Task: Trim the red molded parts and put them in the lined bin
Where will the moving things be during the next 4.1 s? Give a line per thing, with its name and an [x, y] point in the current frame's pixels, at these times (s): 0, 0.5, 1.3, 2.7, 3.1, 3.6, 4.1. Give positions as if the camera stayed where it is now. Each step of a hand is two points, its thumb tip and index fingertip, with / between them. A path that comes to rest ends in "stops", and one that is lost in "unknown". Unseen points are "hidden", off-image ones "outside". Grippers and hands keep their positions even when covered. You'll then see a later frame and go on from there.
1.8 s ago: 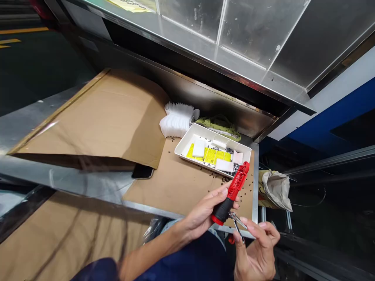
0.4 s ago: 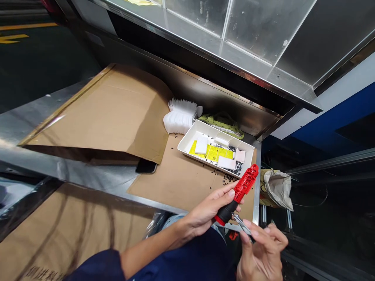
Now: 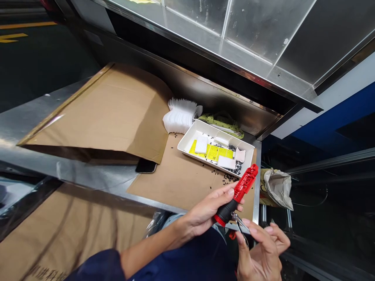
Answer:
red and black molded tool housing: [237, 195] [238, 197] [238, 197] [239, 197] [238, 197] [239, 197] [214, 182]
metal nail clippers: [240, 223] [238, 225] [240, 224] [241, 224] [247, 225] [240, 222] [240, 199]
left hand: [238, 191]/[245, 184] [241, 194]/[246, 184] [240, 193]/[247, 187] [241, 192]/[247, 187] [239, 191]/[246, 187] [241, 191]/[247, 188] [216, 180]/[220, 176]
right hand: [239, 229]/[246, 234] [237, 230]/[242, 234] [241, 231]/[246, 235] [240, 229]/[245, 234] [249, 233]/[255, 239] [240, 230]/[244, 233] [237, 198]/[239, 195]

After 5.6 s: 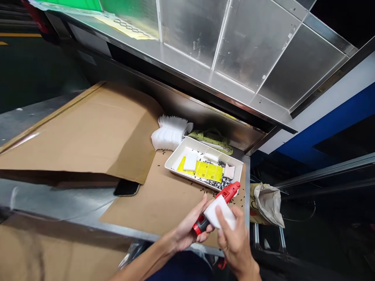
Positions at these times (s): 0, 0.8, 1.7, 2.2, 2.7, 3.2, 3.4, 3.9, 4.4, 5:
red and black molded tool housing: [216, 208] [217, 211] [221, 206] [215, 212] [216, 210] [217, 209] [217, 210] [216, 212] [221, 213] [215, 216]
white sponge block: [220, 213] [240, 198] [244, 191] [248, 194] [250, 194] [247, 192] [229, 208] [238, 208] [251, 211] [244, 206]
left hand: [209, 193]/[219, 213] [203, 201]/[223, 203] [218, 210]/[225, 205] [209, 192]/[223, 206] [213, 197]/[216, 217] [209, 192]/[225, 208] [209, 192]/[223, 201] [212, 194]/[226, 206] [212, 195]/[229, 216] [216, 199]/[222, 215]
right hand: [229, 217]/[224, 199] [234, 215]/[227, 198] [237, 207]/[234, 190] [245, 207]/[242, 193] [240, 211]/[239, 195] [237, 214]/[234, 197] [235, 216]/[229, 200] [242, 216]/[237, 200] [251, 220]/[244, 207] [244, 215]/[237, 200]

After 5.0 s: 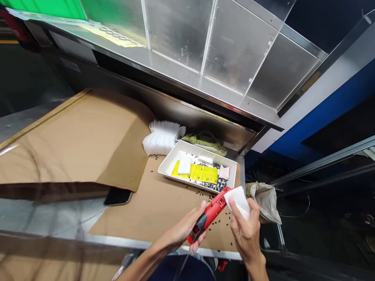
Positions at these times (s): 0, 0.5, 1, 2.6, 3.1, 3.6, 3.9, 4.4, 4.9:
red and black molded tool housing: [209, 215] [210, 210] [179, 226] [178, 225] [174, 226] [175, 223] [172, 216] [170, 219] [171, 221]
white sponge block: [237, 202] [227, 204] [196, 210] [192, 202] [193, 208] [200, 202] [199, 197] [193, 203] [194, 202]
left hand: [210, 198]/[216, 214] [208, 201]/[211, 217] [181, 212]/[181, 226] [177, 218]/[179, 227] [175, 215]/[174, 228] [173, 215]/[172, 226] [168, 218]/[165, 226] [168, 219]/[175, 219] [170, 217]/[170, 224]
right hand: [237, 212]/[231, 198] [233, 211]/[224, 199] [193, 217]/[190, 207] [188, 209]/[185, 209] [195, 209]/[191, 204] [196, 208]/[195, 201] [196, 207]/[193, 199] [190, 210]/[187, 201] [191, 210]/[189, 202]

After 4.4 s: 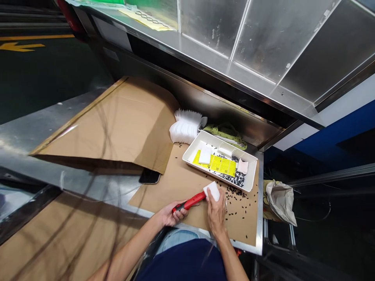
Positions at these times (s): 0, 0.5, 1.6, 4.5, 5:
red and black molded tool housing: [191, 202] [192, 203] [192, 208] outside outside
white sponge block: [212, 191] [212, 190] [208, 195] [241, 187] [241, 187]
orange air blow gun: [238, 252] [238, 252] [238, 252] outside outside
left hand: [189, 201]/[196, 203] [191, 200]/[191, 206] [192, 198]/[193, 206] outside unknown
right hand: [209, 197]/[207, 188] [210, 197]/[208, 189] [206, 199]/[203, 194] outside outside

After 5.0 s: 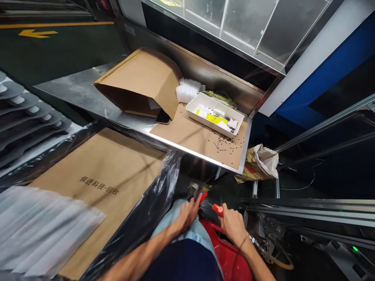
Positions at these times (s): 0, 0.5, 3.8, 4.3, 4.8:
red and black molded tool housing: [200, 203] [201, 207] [313, 218] [353, 251] outside
orange air blow gun: [219, 210] [227, 206] [233, 170] stops

